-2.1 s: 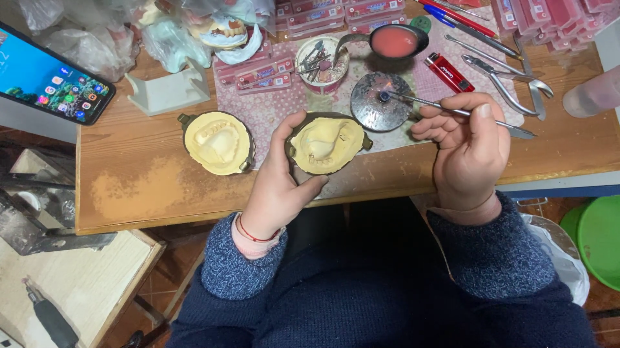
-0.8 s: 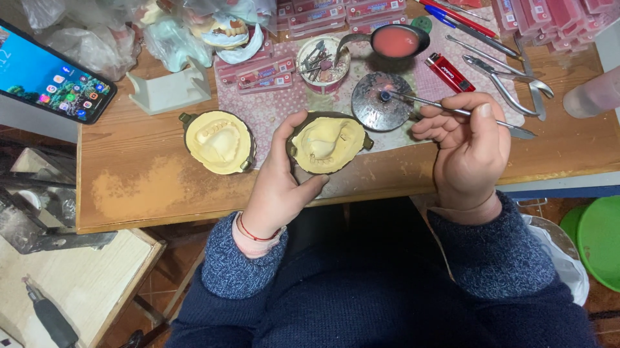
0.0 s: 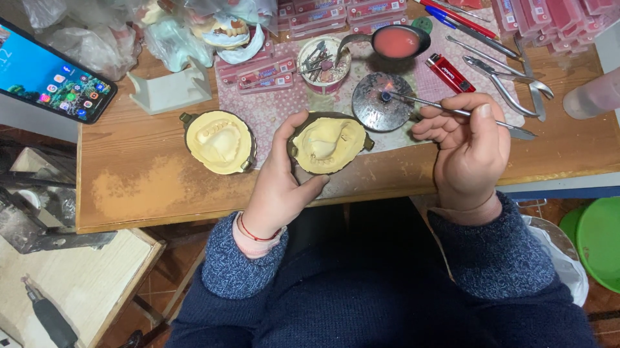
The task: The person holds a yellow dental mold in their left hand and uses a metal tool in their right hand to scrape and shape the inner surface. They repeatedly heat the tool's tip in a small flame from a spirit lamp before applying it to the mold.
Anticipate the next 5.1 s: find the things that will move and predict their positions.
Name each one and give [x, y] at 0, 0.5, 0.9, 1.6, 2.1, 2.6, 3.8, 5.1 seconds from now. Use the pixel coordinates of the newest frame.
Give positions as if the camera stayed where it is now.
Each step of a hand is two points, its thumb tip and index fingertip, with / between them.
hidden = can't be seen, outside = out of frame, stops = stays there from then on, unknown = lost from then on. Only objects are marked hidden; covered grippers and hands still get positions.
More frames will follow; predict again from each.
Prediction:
double-ended metal wax carving tool: [461, 113] [461, 114] [461, 113] [462, 113] [461, 113] [462, 113] [462, 113] [399, 184]
right hand: [490, 103]/[452, 105] [489, 103]/[451, 105] [491, 103]/[453, 105] [491, 103]/[453, 105] [491, 103]/[453, 104] [491, 103]/[453, 105] [492, 103]/[454, 104] [409, 178]/[385, 176]

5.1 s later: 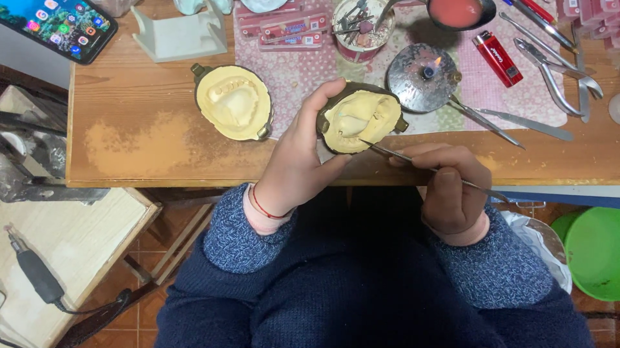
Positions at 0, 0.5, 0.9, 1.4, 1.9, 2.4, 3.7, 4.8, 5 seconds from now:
double-ended metal wax carving tool: [434, 170] [433, 169] [428, 166] [425, 140] [423, 147] [419, 151] [432, 173] [432, 165] [409, 187]
right hand: [448, 165]/[418, 160] [446, 161]/[418, 162] [416, 148]/[399, 155] [400, 126]/[395, 145] [403, 136]/[385, 143] [396, 148]/[384, 142] [423, 170]/[402, 158] [415, 150]/[402, 150] [403, 186]/[393, 169]

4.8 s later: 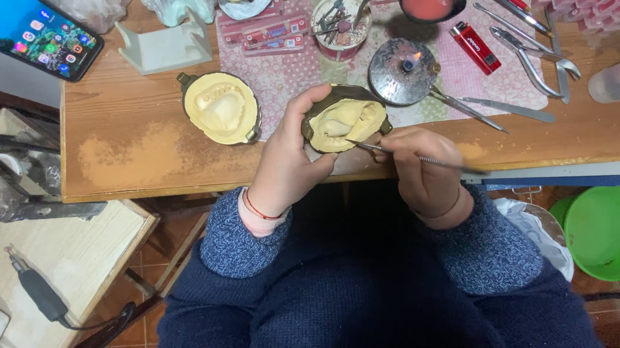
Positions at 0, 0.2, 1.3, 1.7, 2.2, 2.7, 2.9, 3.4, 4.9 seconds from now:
double-ended metal wax carving tool: [418, 157] [397, 180] [400, 184] [397, 188] [396, 186] [404, 190] [400, 184] [475, 130] [490, 82]
right hand: [401, 143]/[388, 144] [391, 179]/[381, 163] [392, 183]/[379, 168] [388, 189]/[376, 173] [388, 184]/[376, 171] [394, 190]/[383, 177] [390, 183]/[378, 169] [484, 130]/[455, 129] [522, 67]/[482, 76]

